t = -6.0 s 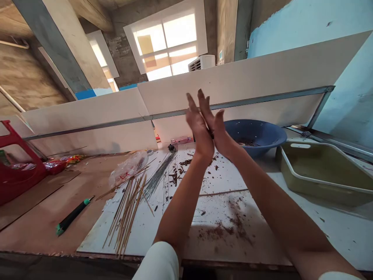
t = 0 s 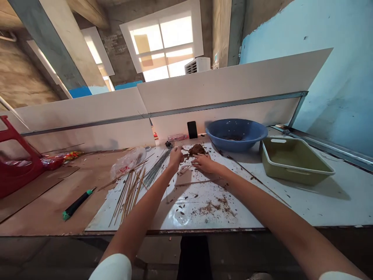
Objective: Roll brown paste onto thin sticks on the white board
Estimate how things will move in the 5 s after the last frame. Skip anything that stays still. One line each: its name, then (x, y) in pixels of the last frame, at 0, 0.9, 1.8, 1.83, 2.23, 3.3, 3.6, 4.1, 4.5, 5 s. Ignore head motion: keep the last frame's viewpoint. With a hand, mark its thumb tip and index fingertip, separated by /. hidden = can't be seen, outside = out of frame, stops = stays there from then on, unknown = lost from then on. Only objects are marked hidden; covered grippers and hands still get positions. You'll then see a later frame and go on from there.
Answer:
small piece of brown paste: (185, 156) (190, 162) (189, 163) (189, 163) (193, 164) (197, 166) (198, 168) (198, 167) (199, 171) (199, 174)
thin wooden stick: hidden (236, 141) (233, 143) (233, 143) (221, 150) (208, 169) (207, 169) hidden hidden hidden
left hand: (184, 143)/(181, 147) (197, 165)/(192, 159) (196, 164)/(194, 159) (196, 164)/(194, 159) (197, 166)/(196, 155) (197, 169)/(198, 168) (193, 169)/(195, 170) (193, 168)/(195, 170) (192, 172)/(195, 175) (192, 174)/(194, 177)
right hand: (194, 165)/(191, 164) (228, 139)/(228, 143) (224, 142)/(225, 144) (223, 142)/(225, 145) (213, 146)/(215, 149) (203, 167)/(200, 167) (204, 168)/(202, 169) (204, 166)/(202, 168) (206, 170)/(204, 173) (206, 172)/(205, 175)

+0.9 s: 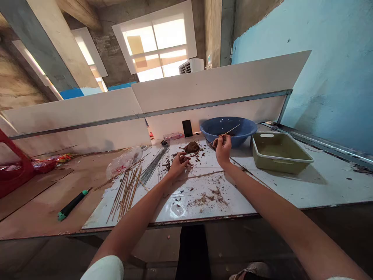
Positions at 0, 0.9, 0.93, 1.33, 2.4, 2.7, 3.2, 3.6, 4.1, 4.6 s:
small piece of brown paste: (185, 159) (184, 159) (184, 159) (188, 160) (192, 162) (193, 164) (193, 164) (194, 167) (194, 169) hidden
thin wooden stick: (224, 134) (223, 137) (223, 137) (212, 143) (200, 162) (200, 162) hidden hidden hidden (205, 168)
left hand: (191, 161)/(187, 155) (191, 160)/(189, 156) (191, 160)/(189, 156) (192, 163)/(191, 152) (192, 165)/(193, 164) (188, 165)/(190, 166) (188, 165)/(190, 167) (188, 169)/(190, 171) (187, 170)/(190, 173) (177, 161)/(182, 154)
right hand: (220, 135)/(220, 139) (216, 138)/(217, 141) (216, 138)/(217, 141) (206, 142)/(209, 145) (198, 163)/(195, 164) (199, 164)/(197, 165) (198, 162)/(197, 164) (200, 166)/(199, 168) (200, 168)/(200, 170) (187, 166)/(187, 159)

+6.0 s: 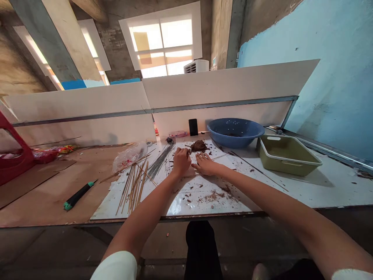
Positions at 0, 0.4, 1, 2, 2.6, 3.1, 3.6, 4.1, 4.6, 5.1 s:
thin wooden stick: (221, 163) (221, 163) (221, 163) (228, 158) (226, 156) (227, 157) (225, 155) hidden hidden hidden
left hand: (186, 156)/(191, 155) (187, 155)/(191, 155) (187, 155)/(191, 155) (201, 161)/(200, 164) (195, 159)/(196, 164) (194, 158)/(196, 162) (192, 158)/(194, 163) (202, 162)/(202, 163) (203, 163)/(204, 162) (203, 162)/(205, 160)
right hand: (191, 166)/(193, 156) (198, 186)/(198, 169) (198, 182)/(197, 168) (203, 162)/(201, 160) (204, 161)/(201, 159) (203, 161)/(201, 155) (205, 159)/(203, 158) (203, 163)/(199, 157) (203, 161)/(202, 162) (206, 163)/(203, 160)

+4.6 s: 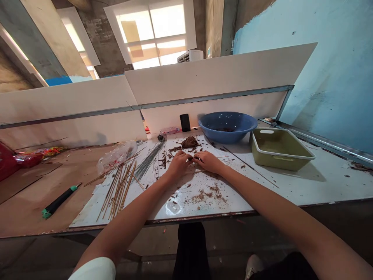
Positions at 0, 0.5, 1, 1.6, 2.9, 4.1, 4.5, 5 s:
left hand: (193, 161)/(193, 160) (193, 161)/(194, 158) (190, 158)/(192, 160) (192, 160)/(193, 161) (181, 157)/(185, 155) stops
right hand: (193, 160)/(192, 161) (196, 162)/(193, 158) (193, 160)/(192, 160) (193, 163)/(190, 159) (194, 161)/(195, 161) (191, 167)/(191, 167) stops

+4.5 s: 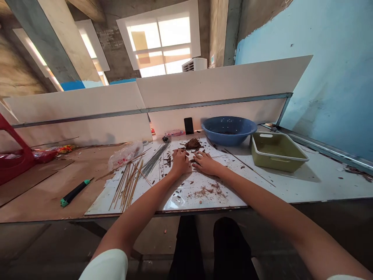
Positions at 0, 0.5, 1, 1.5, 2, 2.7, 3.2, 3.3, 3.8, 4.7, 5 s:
left hand: (185, 157)/(189, 157) (186, 157)/(189, 157) (186, 157)/(190, 157) (186, 157)/(190, 157) (187, 158)/(190, 157) (189, 159)/(193, 157) (194, 165)/(195, 161) stops
right hand: (193, 165)/(192, 161) (193, 165)/(191, 160) (193, 164)/(192, 159) (193, 164)/(192, 158) (194, 164)/(192, 161) (198, 162)/(193, 161) (197, 163)/(193, 161) (195, 163)/(193, 163) (195, 161)/(194, 165) stops

